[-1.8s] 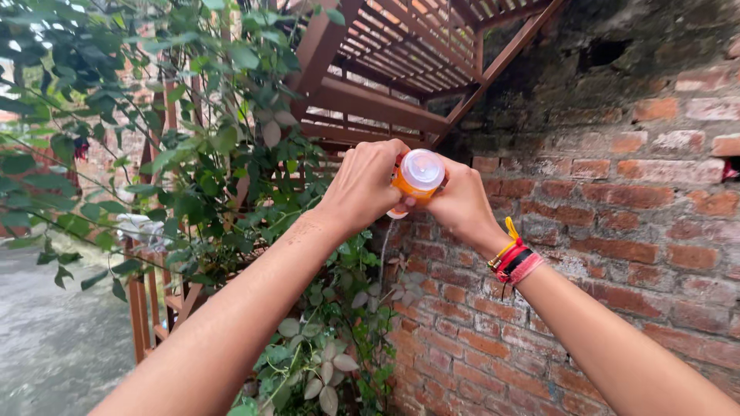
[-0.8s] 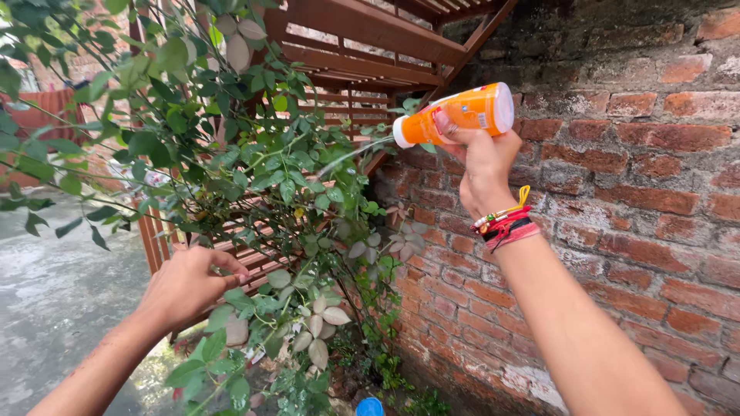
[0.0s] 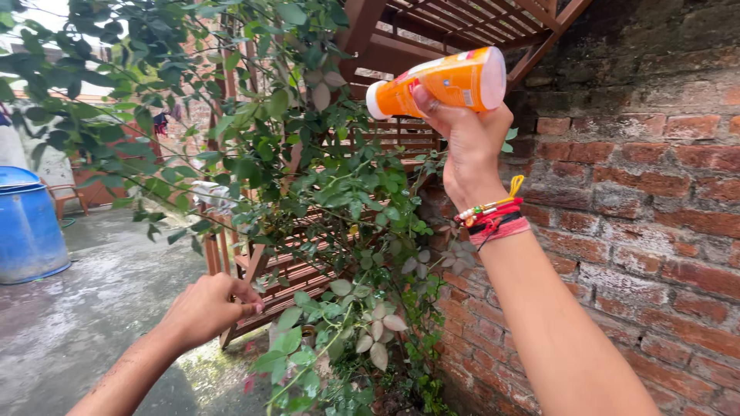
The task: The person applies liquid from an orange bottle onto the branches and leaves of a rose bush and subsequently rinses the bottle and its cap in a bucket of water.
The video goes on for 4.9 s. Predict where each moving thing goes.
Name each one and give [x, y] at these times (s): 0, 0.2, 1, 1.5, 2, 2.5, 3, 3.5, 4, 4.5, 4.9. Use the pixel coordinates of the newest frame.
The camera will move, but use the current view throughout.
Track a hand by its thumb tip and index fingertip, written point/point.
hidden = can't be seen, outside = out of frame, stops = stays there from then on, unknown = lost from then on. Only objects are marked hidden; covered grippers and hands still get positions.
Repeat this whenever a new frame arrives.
orange plastic bottle: [437, 87] [387, 67] outside [356, 322] outside outside outside outside outside outside outside
white bottle cap: [376, 101] [323, 87] [205, 30] [353, 259] [455, 393] outside outside outside outside outside outside
left hand: [256, 309]/[254, 306] [226, 325]/[219, 324] [131, 353]/[133, 354] [273, 307]/[323, 324] outside/[461, 414] outside outside outside outside outside outside
right hand: [420, 93]/[440, 72] [362, 79]/[385, 51] [229, 11]/outside [350, 326]/[342, 289] outside outside outside outside outside outside outside

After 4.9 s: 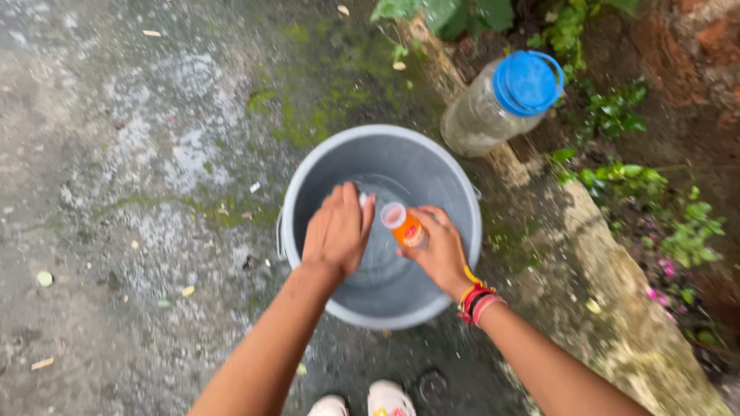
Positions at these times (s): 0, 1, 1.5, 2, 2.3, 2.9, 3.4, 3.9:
orange plastic bottle: [406, 229] [389, 235] [390, 236] [391, 244] [420, 253] [439, 249] [462, 245] [483, 228]
white bottle cap: [363, 201] [366, 215] [367, 213] [385, 204] [423, 199] [414, 193] [483, 190] [480, 189]
left hand: [373, 200]/[354, 202] [370, 217]/[354, 209] [372, 214]/[358, 210] [396, 208]/[386, 195] [449, 201]/[438, 192] [451, 194]/[433, 172] [417, 210]/[417, 160] [523, 190]/[492, 173]
right hand: [399, 253]/[409, 211] [401, 248]/[392, 226] [394, 249]/[386, 225] [379, 253]/[390, 217] [405, 261]/[417, 216] [431, 250]/[442, 209] [442, 266]/[459, 214] [442, 271]/[455, 220]

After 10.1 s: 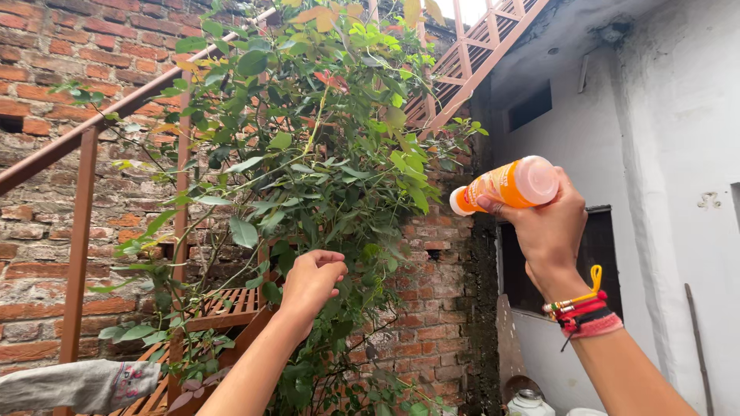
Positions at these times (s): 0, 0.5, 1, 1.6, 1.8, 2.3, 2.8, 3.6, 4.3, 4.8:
orange plastic bottle: [505, 187] [459, 184] [436, 186] [429, 136] [415, 136] [443, 44] [459, 8] [372, 44] [328, 72] [303, 87]
white bottle cap: [460, 201] [435, 157] [424, 139] [405, 80] [386, 77] [399, 100] [409, 70] [334, 102] [320, 138] [268, 144]
left hand: [342, 268]/[341, 259] [417, 181]/[427, 182] [425, 155]/[423, 173] [407, 102]/[410, 122] [395, 75]/[405, 113] [449, 89]/outside [453, 29]/outside [378, 60]/outside [329, 76]/[322, 22] [307, 86]/[305, 34]
right hand: [484, 194]/[519, 177] [440, 196]/[462, 159] [424, 189]/[448, 155] [414, 146]/[441, 98] [404, 141]/[428, 81] [418, 84]/[436, 23] [429, 43]/outside [355, 70]/[370, 57] [318, 96]/[332, 69] [291, 103]/[296, 78]

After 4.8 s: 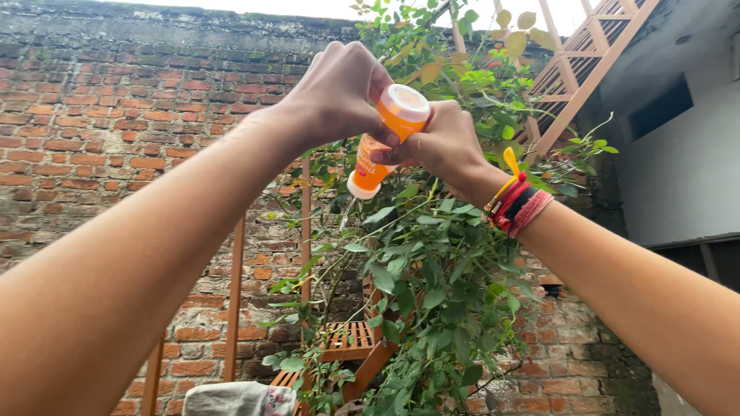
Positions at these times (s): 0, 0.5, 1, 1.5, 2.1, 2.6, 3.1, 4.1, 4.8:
orange plastic bottle: [387, 139] [401, 133] [492, 68] [562, 43] [584, 115] [573, 199] [569, 216] [592, 257] [574, 342]
white bottle cap: [362, 188] [373, 182] [463, 130] [534, 99] [557, 169] [551, 235] [540, 251] [576, 292] [565, 375]
left hand: [390, 137]/[386, 97] [407, 138]/[406, 94] [480, 104]/[486, 46] [548, 77]/[562, 14] [574, 143]/[565, 91] [570, 220]/[561, 183] [559, 214]/[553, 197] [586, 258]/[576, 240] [573, 343]/[556, 324]
right hand: [378, 153]/[381, 133] [391, 152]/[399, 127] [471, 110]/[488, 67] [531, 83]/[553, 33] [571, 154]/[579, 125] [553, 219]/[569, 194] [550, 235]/[566, 216] [586, 275]/[586, 253] [571, 359]/[569, 339]

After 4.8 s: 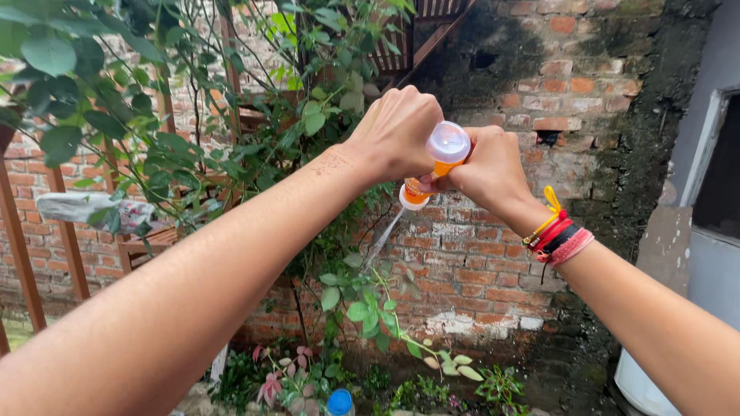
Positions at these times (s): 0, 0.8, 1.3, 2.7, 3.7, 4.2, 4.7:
orange plastic bottle: [436, 162] [406, 229] [406, 233] [424, 219] [406, 172] [455, 61] outside
white bottle cap: [413, 200] [392, 266] [386, 269] [403, 253] [396, 210] [422, 106] outside
left hand: [434, 163]/[418, 138] [405, 243]/[393, 215] [405, 245]/[398, 217] [425, 232]/[416, 206] [410, 183]/[402, 158] [449, 78]/[446, 35] outside
right hand: [424, 181]/[433, 159] [401, 254]/[409, 225] [405, 257]/[400, 221] [420, 237]/[418, 220] [399, 188]/[405, 170] [441, 86]/[455, 60] outside

